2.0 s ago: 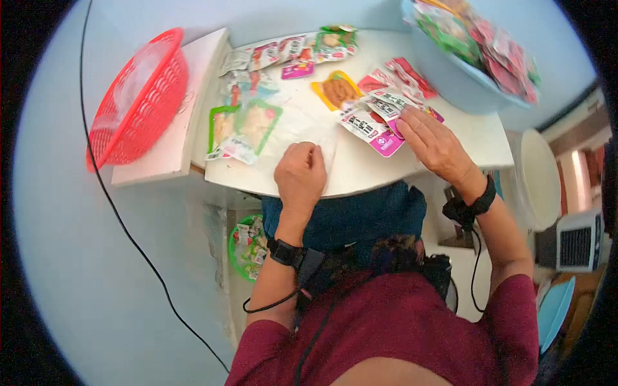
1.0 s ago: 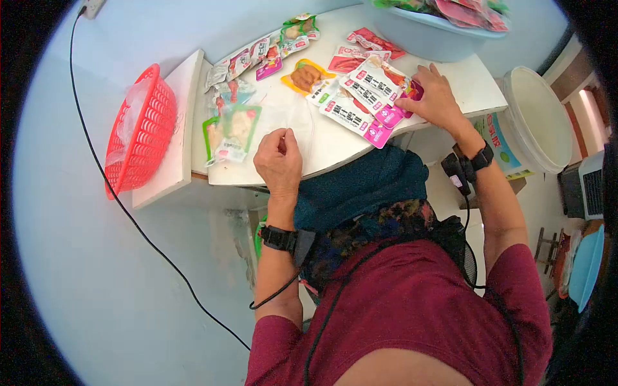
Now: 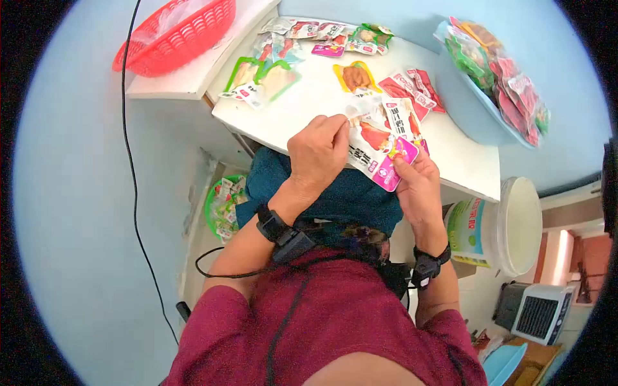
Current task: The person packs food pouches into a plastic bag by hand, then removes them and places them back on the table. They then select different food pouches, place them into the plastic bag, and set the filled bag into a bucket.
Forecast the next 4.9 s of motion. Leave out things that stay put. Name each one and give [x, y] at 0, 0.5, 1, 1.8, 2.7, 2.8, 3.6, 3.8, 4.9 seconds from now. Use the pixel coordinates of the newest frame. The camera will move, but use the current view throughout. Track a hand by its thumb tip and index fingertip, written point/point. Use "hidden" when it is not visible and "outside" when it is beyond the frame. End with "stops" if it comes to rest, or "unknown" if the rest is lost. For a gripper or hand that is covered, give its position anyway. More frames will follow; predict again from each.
clear zip plastic bag: [314, 111] [316, 120] [304, 118] [316, 131] [315, 127] [314, 126] [323, 117] [322, 116] [324, 123]
white and pink food pouch: [379, 151] [319, 122] [302, 120] [304, 126] stops
white and pink food pouch: [404, 121] [404, 121] [404, 121] [404, 126] [387, 175] [389, 165] [328, 106] [327, 103] [324, 107]
white and pink food pouch: [378, 130] [378, 130] [378, 130] [378, 130] [378, 130] [378, 130] [378, 130] [378, 130] [399, 135]
left hand: [344, 126]/[343, 122] [359, 140]/[358, 134] [346, 138]/[345, 131] [351, 161]/[350, 143] [349, 150]/[347, 144] [347, 150]/[347, 143] [350, 156]/[350, 150] [350, 156]/[350, 148] [336, 159]/[335, 155]
right hand: [396, 155]/[395, 135] [350, 138]/[341, 131] [329, 135]/[321, 138] [402, 145]/[427, 142] [406, 176]/[405, 162] [408, 164]/[406, 153] [353, 114]/[350, 103] [353, 109]/[351, 101] [407, 143]/[421, 142]

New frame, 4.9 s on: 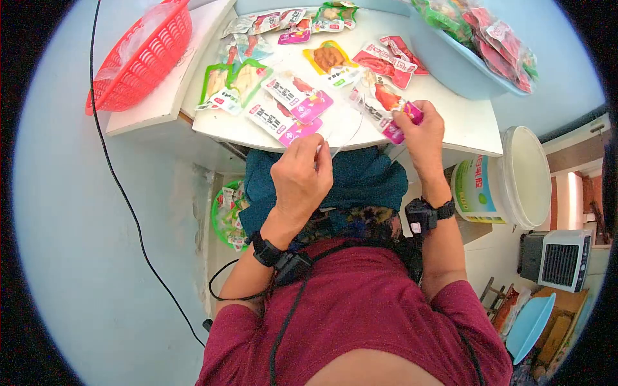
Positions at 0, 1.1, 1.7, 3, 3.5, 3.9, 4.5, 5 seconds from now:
clear zip plastic bag: [301, 111] [289, 109] [279, 104] [277, 102] [290, 106] [293, 107] [286, 104] [286, 100]
white and pink food pouch: [280, 121] [259, 122] hidden hidden hidden hidden hidden hidden
white and pink food pouch: [298, 95] [271, 91] [272, 88] [266, 83] [284, 82] [294, 86] [276, 81] hidden
white and pink food pouch: [384, 106] [292, 115] [250, 113] [239, 107] [247, 107] [264, 109] [253, 105] [242, 108]
white and pink food pouch: [295, 34] [295, 34] [295, 34] [296, 30] [352, 39] [398, 128] [349, 118] [293, 89]
left hand: [323, 146]/[320, 142] [325, 137]/[321, 134] [313, 130]/[310, 128] [314, 130]/[308, 117] [315, 119]/[311, 111] [324, 116]/[319, 111] [332, 116]/[327, 113] [333, 121]/[330, 117]
right hand: [395, 112]/[409, 109] [334, 121]/[328, 108] [299, 112]/[297, 107] [306, 31]/[310, 35] [380, 25]/[376, 24] [441, 119]/[434, 117] [381, 112]/[368, 108] [329, 85]/[318, 81]

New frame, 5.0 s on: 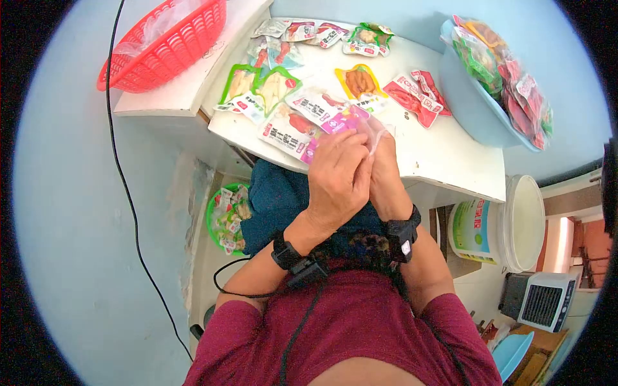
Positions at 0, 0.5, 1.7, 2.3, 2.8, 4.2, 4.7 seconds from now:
clear zip plastic bag: [323, 125] [329, 130] [355, 129] [422, 125] [421, 110] [438, 126] [441, 132]
white and pink food pouch: hidden hidden hidden [392, 173] [397, 137] [408, 145] hidden
white and pink food pouch: hidden hidden hidden [446, 169] [444, 141] [449, 149] hidden
left hand: [367, 156]/[366, 153] [366, 181]/[365, 168] [295, 157]/[306, 152] [315, 57]/[317, 49] [340, 70]/[336, 67] [439, 92]/[422, 80] [440, 102]/[426, 94]
right hand: [365, 116]/[353, 108] [364, 126]/[357, 122] [406, 111]/[407, 102] [491, 75]/[477, 74] [478, 82]/[473, 82] [487, 99]/[474, 93] [463, 119]/[450, 94]

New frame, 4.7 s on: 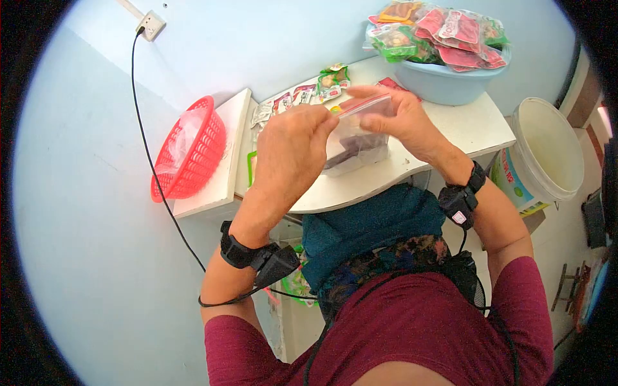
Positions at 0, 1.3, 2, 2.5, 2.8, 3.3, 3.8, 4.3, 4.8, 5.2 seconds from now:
clear zip plastic bag: [352, 135] [347, 132] [347, 159] [345, 163] [340, 150] [353, 172] [417, 204] [552, 119] [541, 148] hidden
white and pink food pouch: hidden hidden hidden hidden [324, 156] [335, 168] [410, 187] [551, 101] hidden hidden
white and pink food pouch: hidden hidden hidden hidden [363, 139] [374, 179] [429, 228] [553, 139] hidden hidden
left hand: [331, 121]/[324, 121] [320, 113]/[313, 113] [342, 142]/[337, 153] [338, 148]/[340, 148] [312, 140]/[327, 145] [336, 186]/[341, 167] [402, 213]/[411, 195] [389, 157]/[394, 162] [381, 155]/[386, 164] [383, 153]/[386, 164]
right hand: [360, 116]/[349, 104] [353, 148]/[347, 140] [380, 171]/[375, 135] [364, 174]/[348, 147] [350, 159]/[346, 139] [369, 163]/[365, 153] [427, 202]/[419, 194] [564, 120]/[560, 112] [539, 150]/[544, 146] [536, 170]/[538, 170]

